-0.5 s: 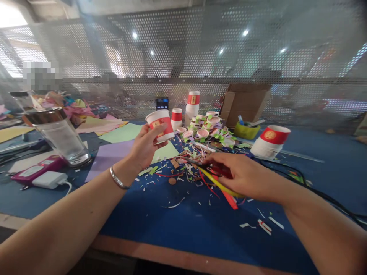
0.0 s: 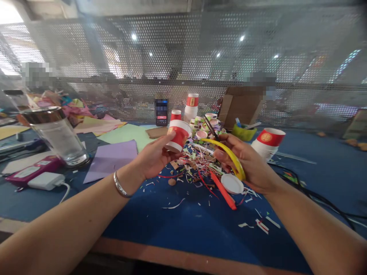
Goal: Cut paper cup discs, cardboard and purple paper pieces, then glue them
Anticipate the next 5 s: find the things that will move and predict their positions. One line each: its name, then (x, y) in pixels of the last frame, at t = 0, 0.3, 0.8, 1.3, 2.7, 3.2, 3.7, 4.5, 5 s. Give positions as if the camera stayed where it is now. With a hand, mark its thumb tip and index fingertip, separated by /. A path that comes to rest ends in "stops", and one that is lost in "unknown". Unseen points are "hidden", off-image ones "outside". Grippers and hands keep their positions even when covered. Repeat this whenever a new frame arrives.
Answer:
red and white paper cup: (178, 135) (198, 150) (201, 142) (185, 130) (187, 132) (188, 132) (190, 133) (201, 138) (200, 140)
scissors with yellow and red handles: (224, 151) (230, 146) (235, 145) (212, 170) (212, 170) (214, 172) (216, 172) stops
left hand: (178, 131)/(180, 139) (199, 151)/(195, 149) (193, 148)/(190, 142) (186, 144)/(172, 133) (187, 143)/(172, 134) (185, 147)/(173, 136) (187, 148)/(175, 137) (192, 156)/(188, 142) (197, 155)/(188, 143)
right hand: (212, 152)/(213, 143) (215, 145)/(224, 135) (220, 141)/(230, 135) (195, 169)/(193, 161) (197, 165)/(193, 165) (198, 164)/(199, 171) (198, 164)/(201, 172) (197, 161)/(206, 175) (198, 159)/(204, 175)

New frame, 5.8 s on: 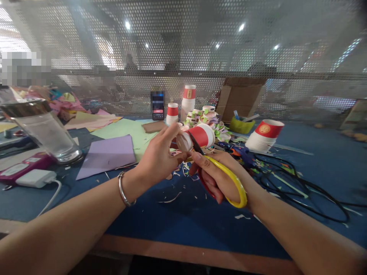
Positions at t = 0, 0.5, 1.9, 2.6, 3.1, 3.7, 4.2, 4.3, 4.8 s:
right hand: (191, 153)/(194, 176) (189, 150)/(191, 173) (189, 155)/(193, 176) (189, 156)/(188, 177) (187, 158)/(191, 180) (187, 159)/(190, 180) stops

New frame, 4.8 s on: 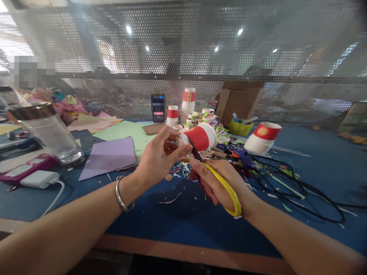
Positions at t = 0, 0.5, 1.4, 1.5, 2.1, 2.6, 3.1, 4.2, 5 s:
right hand: (188, 162)/(193, 182) (188, 161)/(193, 182) (189, 162)/(195, 183) (189, 161)/(195, 182) (188, 162)/(194, 175) (187, 162)/(193, 179) (187, 162)/(195, 180) (190, 161)/(197, 177) (189, 161)/(195, 180)

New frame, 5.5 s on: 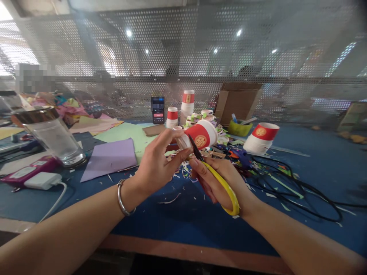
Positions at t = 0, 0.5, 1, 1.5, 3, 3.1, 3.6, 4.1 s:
left hand: (191, 151)/(186, 137) (190, 142)/(182, 145) (190, 145)/(184, 141) (191, 150)/(186, 140) (193, 154)/(187, 137) (194, 154)/(187, 137) (190, 144)/(185, 136) (194, 152)/(188, 138)

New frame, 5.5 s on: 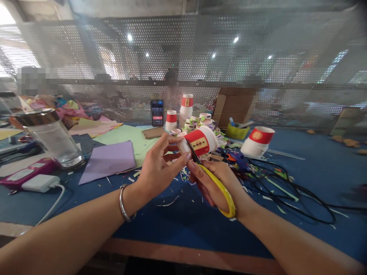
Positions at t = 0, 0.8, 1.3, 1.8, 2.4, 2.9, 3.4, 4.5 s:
red and white paper cup: (200, 142) (218, 148) (218, 148) (218, 148) (215, 154) (264, 112) (268, 116) (253, 140)
scissors with yellow and red handles: (209, 177) (201, 177) (191, 210) (188, 211) (194, 208) stops
white paper cup bottom disc: hidden (167, 137) (167, 145) (170, 151) (170, 151) (173, 160) (174, 165) (176, 164)
left hand: (192, 154)/(184, 144) (166, 136)/(165, 130) (167, 138)/(173, 135) (177, 141)/(177, 146) (176, 140)/(177, 146) (180, 147)/(180, 152) (182, 151)/(184, 158) (184, 152)/(185, 160)
right hand: (185, 167)/(193, 184) (183, 169)/(192, 179) (183, 204)/(184, 196) (190, 204)/(186, 199) (222, 156)/(224, 163) (269, 126)/(273, 129) (279, 119)/(279, 123) (257, 137)/(262, 135)

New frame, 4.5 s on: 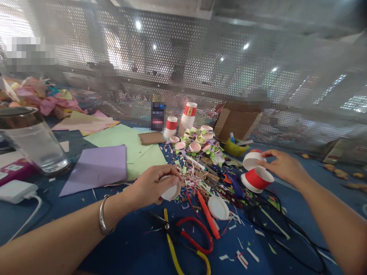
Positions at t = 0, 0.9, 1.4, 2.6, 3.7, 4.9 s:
red and white paper cup: (257, 180) (257, 180) (257, 180) (257, 180) (284, 152) (268, 164)
white paper cup bottom disc: (170, 189) (172, 193) (173, 193) (172, 191) (168, 179) (168, 180)
short stack of red and white paper cups: (253, 160) (259, 166) (261, 166) hidden (260, 168) (260, 168)
left hand: (181, 176)/(180, 184) (183, 182)/(183, 187) (182, 182)/(183, 187) (182, 181)/(182, 186) (176, 166)/(174, 172) (174, 168)/(175, 171)
right hand: (257, 161)/(262, 159) (273, 184)/(272, 171) (273, 180)/(272, 173) unknown

